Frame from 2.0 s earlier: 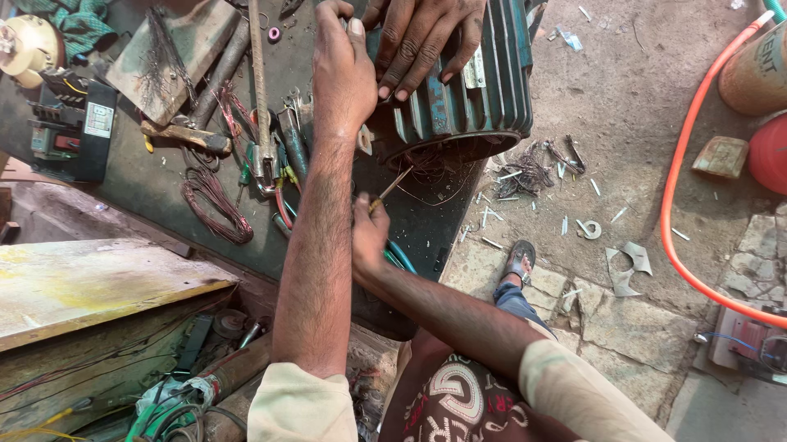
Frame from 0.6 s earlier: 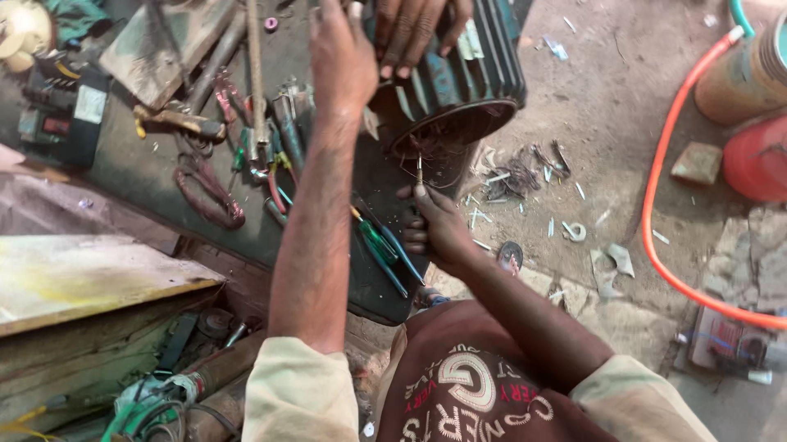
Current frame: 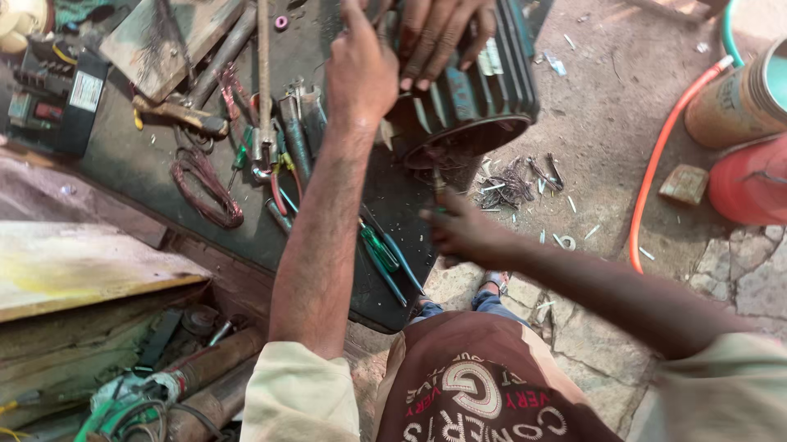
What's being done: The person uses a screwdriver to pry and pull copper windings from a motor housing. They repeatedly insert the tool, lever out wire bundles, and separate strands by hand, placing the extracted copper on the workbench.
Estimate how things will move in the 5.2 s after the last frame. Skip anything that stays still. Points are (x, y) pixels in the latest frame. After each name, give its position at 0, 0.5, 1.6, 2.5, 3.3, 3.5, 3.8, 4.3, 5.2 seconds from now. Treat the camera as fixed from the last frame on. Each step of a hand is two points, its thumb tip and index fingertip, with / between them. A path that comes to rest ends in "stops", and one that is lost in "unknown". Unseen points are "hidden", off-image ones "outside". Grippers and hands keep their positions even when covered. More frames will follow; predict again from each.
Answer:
long green-handled screwdriver: (440, 200) (442, 206) (462, 204) (473, 214) (421, 298) (370, 277) (360, 274) (344, 268) (344, 268)
left hand: (379, 33)/(355, 9) (374, 14)/(349, 1) (376, 12)/(358, 1) (376, 2)/(367, 6) unknown
right hand: (423, 209)/(425, 213) (427, 213)/(423, 210) (445, 220)/(444, 207) (443, 223)/(443, 223) (414, 326)/(420, 301) (370, 310)/(365, 262) (439, 313)/(442, 289) (436, 300)/(443, 290) (412, 310)/(420, 296)

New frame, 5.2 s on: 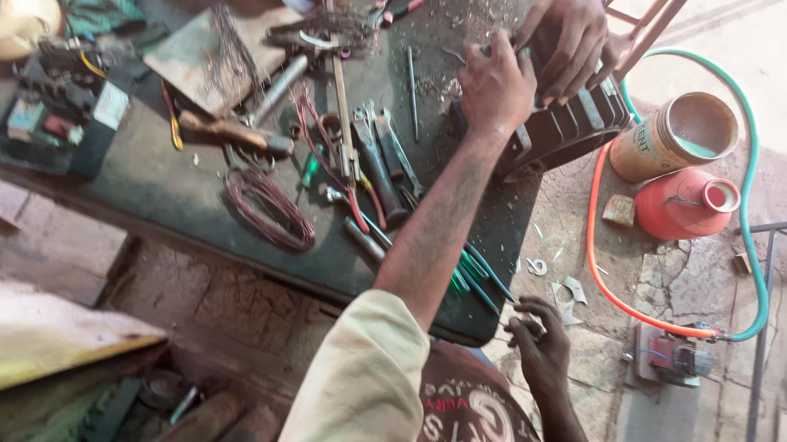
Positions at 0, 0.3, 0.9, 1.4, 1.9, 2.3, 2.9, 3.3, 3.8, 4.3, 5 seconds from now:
finned motor housing: (566, 108) (552, 95) (564, 102) (563, 101) (561, 105) stops
left hand: (527, 51)/(506, 30) (514, 41)/(490, 23) (528, 46)/(506, 33) (528, 52)/(503, 34) (526, 54)/(505, 41) stops
right hand: (514, 320)/(519, 305) (513, 315)/(519, 288) (504, 300)/(508, 287) (459, 307)/(463, 264) (458, 296)/(460, 263) (457, 297)/(460, 264) (458, 299)/(460, 265) (460, 298)/(461, 265) (458, 298)/(461, 266) (458, 299)/(468, 280) (457, 298)/(471, 282)

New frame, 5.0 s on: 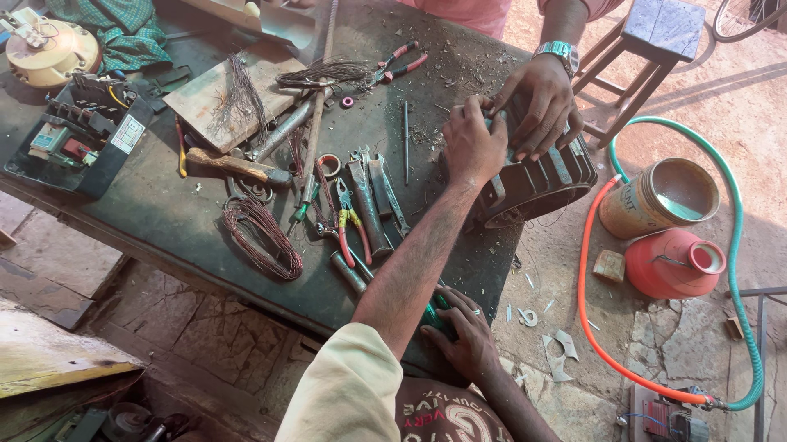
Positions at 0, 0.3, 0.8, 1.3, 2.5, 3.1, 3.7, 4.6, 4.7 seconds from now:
finned motor housing: (532, 165) (534, 165) (536, 165) (530, 162) (533, 159) (521, 167) (512, 171) (495, 181) (497, 178)
left hand: (499, 119)/(485, 103) (500, 119)/(485, 103) (501, 119)/(485, 103) (495, 114)/(481, 97) (491, 107)/(481, 100) (492, 124)/(474, 103) (485, 127)/(468, 106) (469, 136)/(453, 121) (472, 136)/(455, 123)
right hand: (424, 333)/(439, 318) (424, 332)/(439, 318) (427, 335)/(440, 318) (491, 280)/(534, 246) (456, 342)/(450, 323) (428, 338)/(434, 309) (417, 322)/(414, 310) (416, 306)/(413, 297) (414, 310)/(411, 300)

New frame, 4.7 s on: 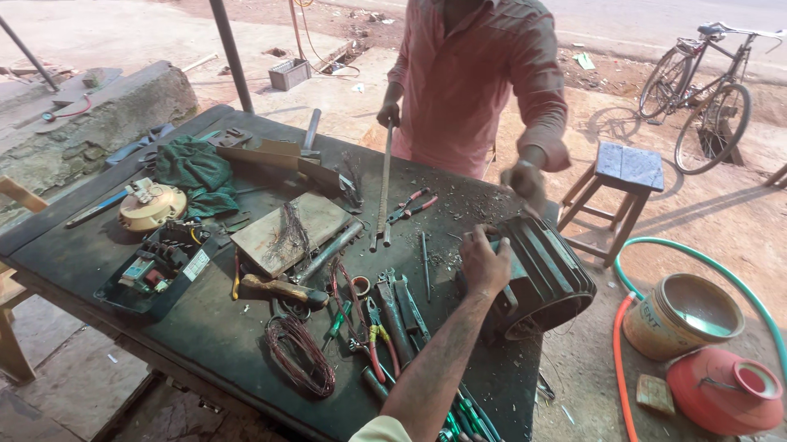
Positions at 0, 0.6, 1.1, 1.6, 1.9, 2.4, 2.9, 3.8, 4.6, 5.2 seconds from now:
right hand: (467, 424)/(462, 413) outside/(455, 433) (455, 440)/(451, 431) outside/(451, 434) outside/(455, 440) outside outside outside outside outside

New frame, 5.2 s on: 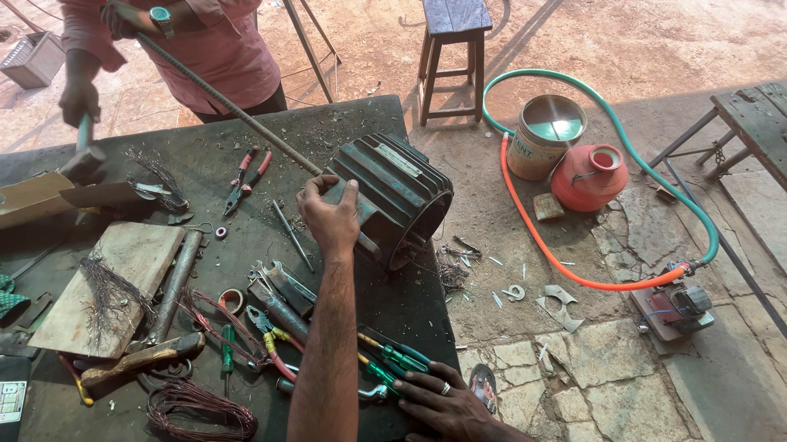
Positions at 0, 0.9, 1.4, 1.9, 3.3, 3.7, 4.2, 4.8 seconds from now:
left hand: (352, 183)/(334, 181) (349, 181)/(331, 180) (346, 180)/(331, 178) (348, 180)/(333, 178) (330, 182)/(322, 175) (326, 182)/(315, 179) (323, 182)/(313, 182) (326, 187)/(317, 191)
right hand: (407, 433)/(401, 405) (409, 438)/(405, 405) (408, 440)/(403, 402) (408, 439)/(403, 402) (389, 148)/(394, 124) (346, 172)/(367, 130) (346, 169)/(380, 126) (353, 169)/(391, 127)

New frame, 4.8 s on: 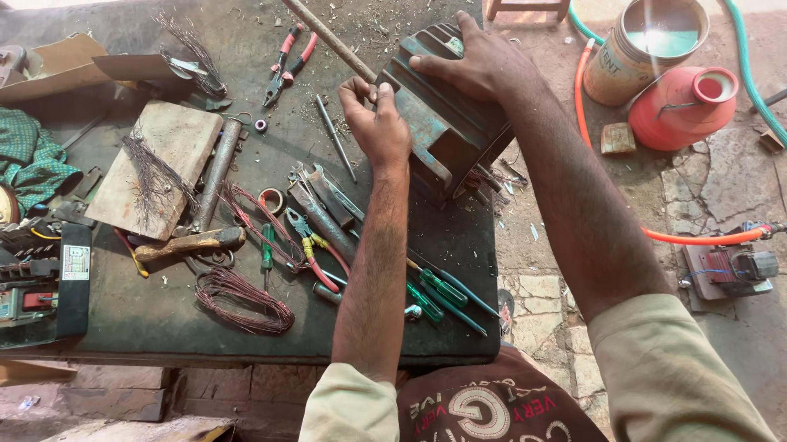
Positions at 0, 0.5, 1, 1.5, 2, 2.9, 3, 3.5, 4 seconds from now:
left hand: (383, 85)/(372, 89) (383, 88)/(367, 90) (384, 92)/(369, 93) (381, 91)/(366, 95) (384, 96)/(366, 94) (383, 101)/(365, 95) (383, 101)/(364, 95) (380, 100)/(362, 94) (377, 101)/(364, 99)
right hand: (417, 66)/(469, 14) (416, 69)/(460, 37) (415, 70)/(463, 27) (416, 70)/(453, 31) (413, 72)/(451, 26) (413, 72)/(445, 40) (415, 69)/(447, 43) (417, 65)/(449, 55) (415, 66)/(449, 55)

